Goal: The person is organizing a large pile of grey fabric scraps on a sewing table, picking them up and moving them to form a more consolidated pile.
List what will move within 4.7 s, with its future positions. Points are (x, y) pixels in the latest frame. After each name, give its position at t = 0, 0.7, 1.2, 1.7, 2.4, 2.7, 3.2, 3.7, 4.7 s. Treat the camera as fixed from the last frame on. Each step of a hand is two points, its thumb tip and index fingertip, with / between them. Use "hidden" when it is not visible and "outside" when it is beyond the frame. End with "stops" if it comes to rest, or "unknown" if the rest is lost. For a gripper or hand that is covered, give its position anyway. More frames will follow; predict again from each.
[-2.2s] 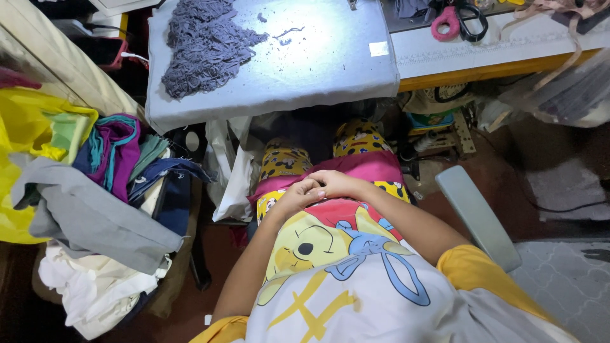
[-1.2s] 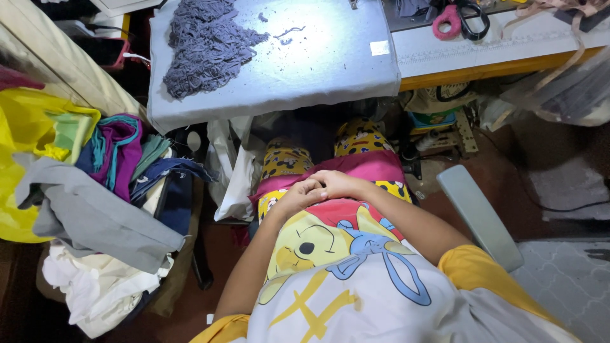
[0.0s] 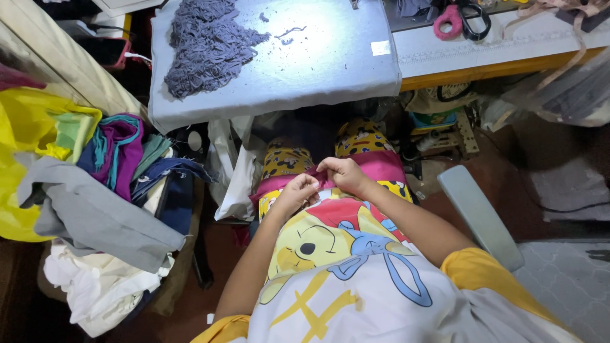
left hand: (320, 184)/(319, 183) (317, 181)/(317, 181) (306, 171)/(314, 173) (357, 221)/(330, 157) (341, 189)/(326, 148) (328, 184)/(327, 172) (318, 172)/(320, 164) (300, 161)/(308, 154) (301, 159)/(309, 152)
right hand: (329, 170)/(313, 170) (330, 174)/(313, 174) (321, 168)/(311, 163) (304, 189)/(304, 145) (312, 149)/(308, 121) (374, 31)/(367, 20) (355, 5)/(354, 5) (364, 1)/(367, 8) outside

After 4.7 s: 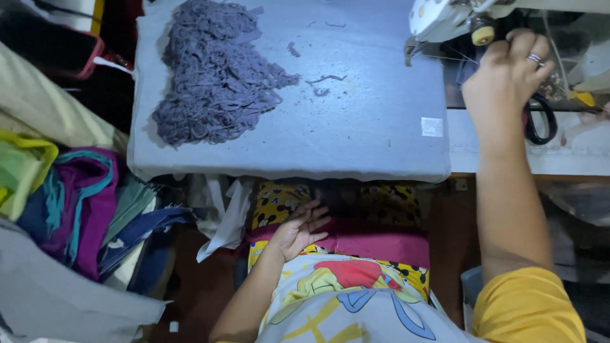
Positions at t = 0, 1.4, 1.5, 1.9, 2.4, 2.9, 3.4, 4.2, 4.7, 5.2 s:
bundle of grey fabric scraps: hidden hidden hidden hidden hidden hidden hidden hidden (233, 215) (223, 207)
white plastic bag: (224, 215) (224, 215) (205, 216) (224, 214) (209, 203) (232, 201) hidden hidden (242, 220) (215, 231)
left hand: (310, 213)/(318, 202) (277, 206)/(262, 219) (252, 195)/(233, 179) (271, 237)/(272, 233) (256, 202)/(251, 202) (230, 176)/(227, 180) (216, 153)/(215, 154) (264, 110)/(255, 113) (234, 206)/(222, 208) (216, 228)/(199, 211)
right hand: (491, 69)/(496, 61) (412, 132)/(408, 113) (427, 136)/(423, 120) (340, 237)/(330, 226) (263, 182)/(268, 173) (276, 192)/(282, 187) (292, 142)/(297, 138) (297, 139)/(301, 133) (282, 207)/(280, 202) (264, 200)/(256, 183)

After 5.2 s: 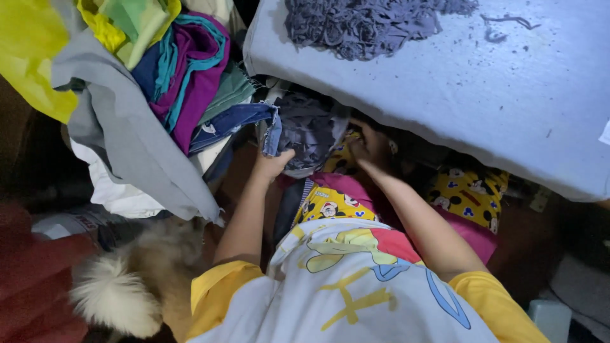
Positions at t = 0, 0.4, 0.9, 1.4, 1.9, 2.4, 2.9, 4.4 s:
bundle of grey fabric scraps: (305, 131) (297, 125) (267, 96) outside outside outside outside (484, 20)
white plastic bag: (319, 157) (332, 148) stops
left hand: (292, 150)/(280, 127) (308, 141)/(281, 110) (303, 152)/(235, 89) outside outside outside outside outside
right hand: (348, 140)/(347, 120) (303, 140)/(318, 95) (292, 149)/(336, 55) unknown

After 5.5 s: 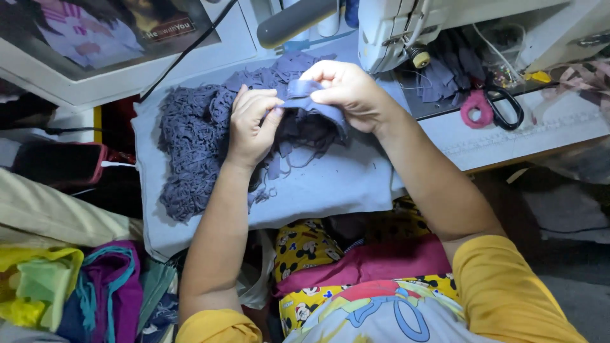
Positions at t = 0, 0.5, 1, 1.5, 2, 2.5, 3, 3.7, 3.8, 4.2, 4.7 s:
bundle of grey fabric scraps: (291, 133) (301, 105) (306, 105) (305, 102) (299, 108) (286, 112) (290, 117) (279, 130) (276, 128) (283, 126) (287, 134)
wide grey fabric strip: (313, 103) (460, 87) (474, 82) (454, 57) (463, 75) stops
left hand: (280, 107)/(282, 107) (263, 102)/(261, 86) (255, 96)/(252, 81) (271, 99)/(256, 74) (252, 109)/(252, 93) (250, 103)/(250, 90) (235, 108)/(242, 102) (174, 89)/(189, 79) (202, 91)/(203, 78) (233, 117)/(240, 95) (230, 119)/(248, 97)
right hand: (309, 101)/(301, 85) (475, 91)/(474, 69) (481, 70)/(477, 51) (459, 56)/(454, 35) (347, 123)/(344, 99) (325, 103)/(315, 89) (351, 161)/(332, 153) (270, 127)/(256, 103) (277, 120)/(265, 106) (311, 151)/(285, 153) (322, 155)/(281, 157)

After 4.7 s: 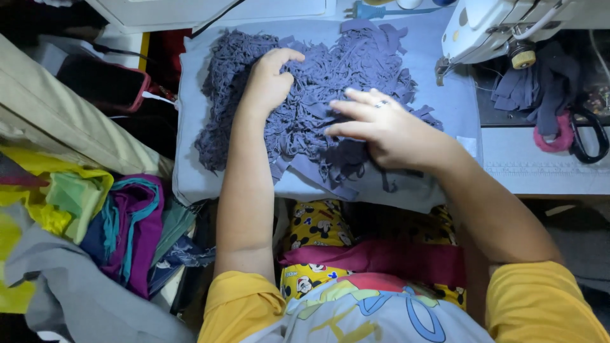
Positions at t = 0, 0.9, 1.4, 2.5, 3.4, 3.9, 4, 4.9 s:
bundle of grey fabric scraps: (335, 110) (355, 125) (367, 134) (364, 109) (364, 123) (362, 112) (362, 111) (356, 116)
short grey fabric strip: hidden (353, 151) (443, 153) (536, 82) hidden hidden hidden hidden
left hand: (281, 79)/(305, 58) (326, 186)/(334, 144) (319, 159)/(328, 147) (337, 159)/(344, 144) (366, 74)/(350, 45) (353, 50)/(347, 22) (354, 53)/(351, 13) (313, 70)/(309, 40)
right hand: (372, 142)/(329, 134) (366, 175)/(368, 175) (473, 150)/(479, 149) (525, 88)/(542, 66) (368, 68)/(364, 40) (373, 61)/(371, 43) (371, 57)/(372, 41) (393, 52)/(384, 18)

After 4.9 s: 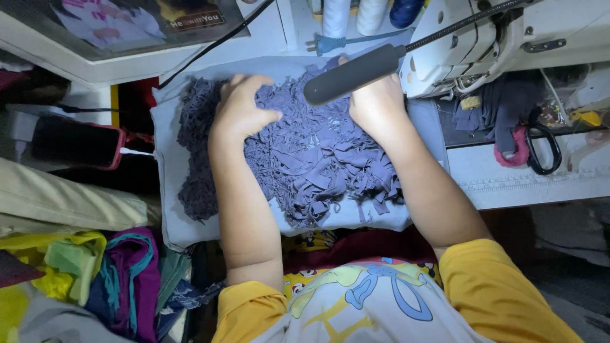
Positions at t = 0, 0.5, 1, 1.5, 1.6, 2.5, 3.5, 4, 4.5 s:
bundle of grey fabric scraps: (329, 148) (326, 149) (327, 151) (331, 151) (333, 151) (319, 152) (296, 151) stops
left hand: (281, 111)/(274, 79) (291, 109)/(283, 85) (293, 97)/(283, 76) (307, 86)/(308, 59) (317, 88)/(317, 77) (187, 79)/(191, 65) (263, 104)/(251, 85) (242, 92)/(250, 76) (257, 85)/(248, 75)
right hand: (356, 85)/(343, 54) (354, 86)/(344, 67) (351, 91)/(355, 99) (347, 95)/(345, 96) (341, 97)/(345, 94) (321, 99)/(317, 87) (276, 103)/(275, 76) (281, 100)/(279, 77) (291, 86)/(285, 83)

